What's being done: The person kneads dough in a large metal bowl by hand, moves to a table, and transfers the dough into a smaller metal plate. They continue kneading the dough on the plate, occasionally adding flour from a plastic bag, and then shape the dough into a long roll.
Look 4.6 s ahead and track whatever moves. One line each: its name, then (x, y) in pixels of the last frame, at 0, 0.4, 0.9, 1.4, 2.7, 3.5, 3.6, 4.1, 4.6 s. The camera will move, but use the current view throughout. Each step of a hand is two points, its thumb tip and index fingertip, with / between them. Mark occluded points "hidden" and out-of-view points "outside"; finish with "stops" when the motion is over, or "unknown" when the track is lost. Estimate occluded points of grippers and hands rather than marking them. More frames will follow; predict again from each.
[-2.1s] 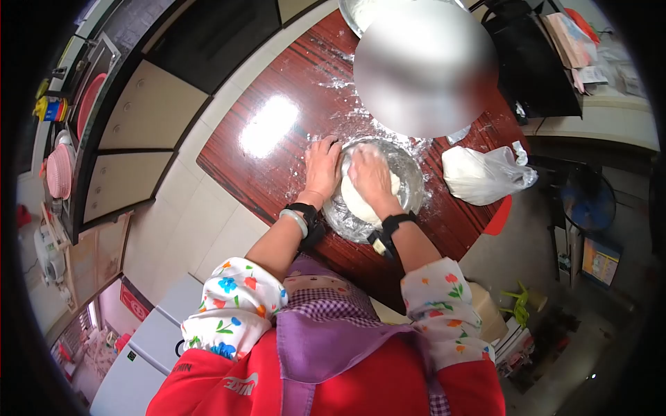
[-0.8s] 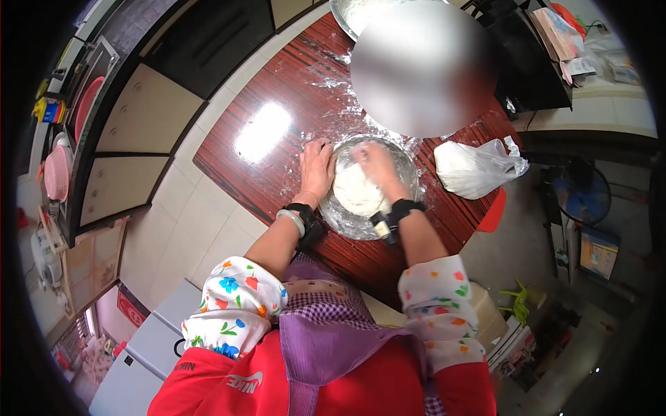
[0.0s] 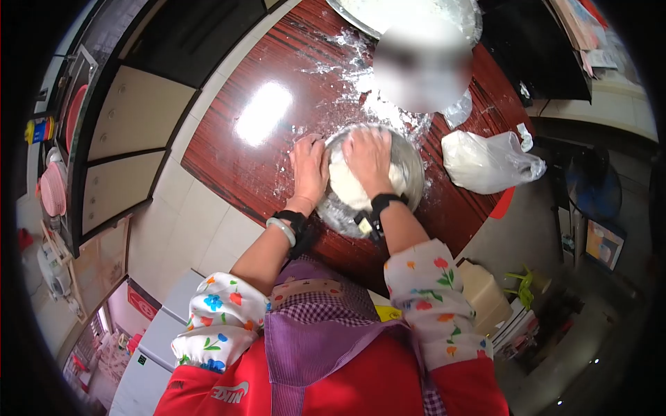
white dough lump: (359, 181) (372, 221) (371, 176) (371, 198) (377, 216) (368, 190) (366, 193) (366, 215) (363, 199)
left hand: (327, 155)/(325, 145) (324, 153)/(320, 143) (330, 157)/(325, 149) (341, 162)/(332, 143) (334, 152)/(337, 137) (324, 180)/(316, 165) (331, 166)/(322, 149) (333, 151)/(334, 135) (331, 152)/(332, 140)
right hand: (346, 146)/(353, 144) (353, 216)/(361, 212) (348, 138)/(354, 138) (379, 154)/(387, 152) (361, 216)/(370, 212) (388, 144)/(392, 148) (372, 145)/(379, 150) (367, 194)/(375, 202) (358, 158)/(365, 157)

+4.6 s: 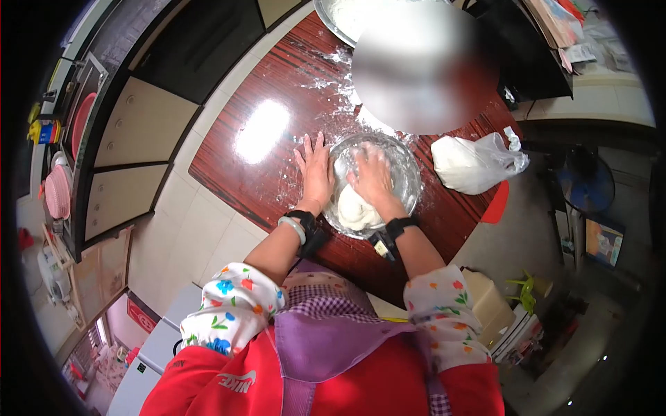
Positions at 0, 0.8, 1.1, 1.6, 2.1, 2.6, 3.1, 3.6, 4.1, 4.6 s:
white dough lump: (360, 202) (364, 176) (369, 187) (364, 212) (357, 183) (360, 202) (370, 202) (360, 178) (362, 188) (361, 215)
small round metal plate: (369, 185) (368, 174) (363, 182) (364, 180) (367, 177) (367, 176) (367, 174) (367, 172) (361, 182) (363, 178)
left hand: (329, 159)/(330, 149) (323, 168)/(312, 146) (323, 185)/(308, 165) (328, 152)/(328, 132) (326, 152)/(325, 134) (328, 151)/(328, 136) (324, 152)/(322, 136) (327, 153)/(325, 138) (319, 189)/(305, 169) (322, 155)/(318, 136)
right hand: (353, 164)/(361, 163) (343, 140)/(348, 140) (377, 141)/(382, 147) (355, 208)/(366, 211) (343, 152)/(348, 148) (358, 183)/(365, 181) (347, 199)/(355, 191) (346, 152)/(351, 151) (378, 135)/(379, 140) (349, 206)/(362, 210)

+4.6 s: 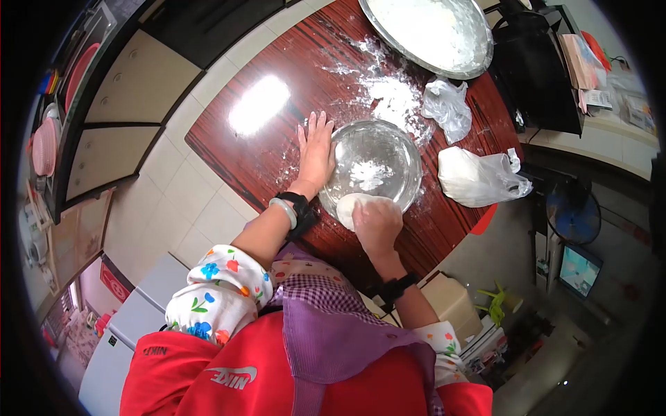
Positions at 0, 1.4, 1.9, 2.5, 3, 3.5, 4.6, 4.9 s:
white dough lump: (362, 211) (380, 181) (377, 174) (385, 179) (393, 194) (391, 190) (377, 191) (391, 191)
left hand: (333, 143)/(332, 123) (386, 187)/(388, 152) (373, 189)/(370, 158) (371, 165)/(375, 161) (376, 158)/(386, 171) (368, 153)/(380, 159) (339, 151)/(365, 162) (358, 168)/(372, 169)
right hand: (354, 200)/(366, 207) (418, 213)/(398, 197) (415, 209)/(409, 201) (406, 181)/(419, 167) (444, 192)/(437, 176) (419, 212)/(429, 175) (403, 223)/(423, 183) (395, 214)/(427, 182)

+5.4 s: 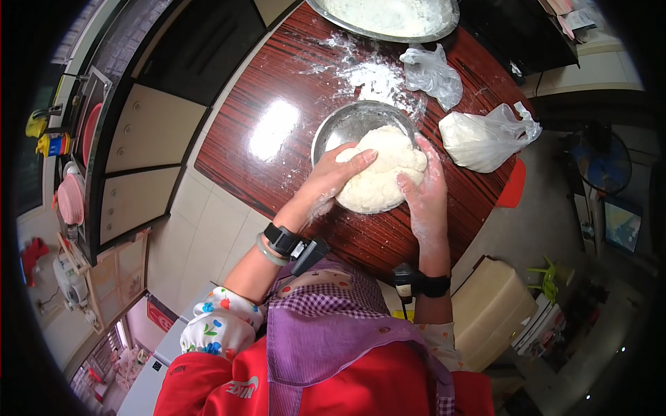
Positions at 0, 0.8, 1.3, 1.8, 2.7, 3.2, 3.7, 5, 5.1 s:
white dough lump: (379, 170) (375, 158) (378, 150) (366, 182) (366, 177) (366, 184) (370, 173) (358, 176) (358, 186)
left hand: (372, 153)/(375, 148) (349, 146)/(356, 150) (330, 101)/(361, 119) (367, 167)/(361, 159) (376, 145)/(364, 153) (360, 164)/(350, 151) (356, 156)/(353, 148) (353, 136)/(348, 137) (356, 148)/(351, 146)
right hand: (395, 175)/(414, 142) (385, 178)/(399, 148) (382, 176)/(406, 143) (371, 167)/(373, 160) (379, 144)/(380, 142) (367, 195)/(380, 167) (381, 185)/(380, 166) (359, 162)/(367, 170) (365, 175)/(373, 183)

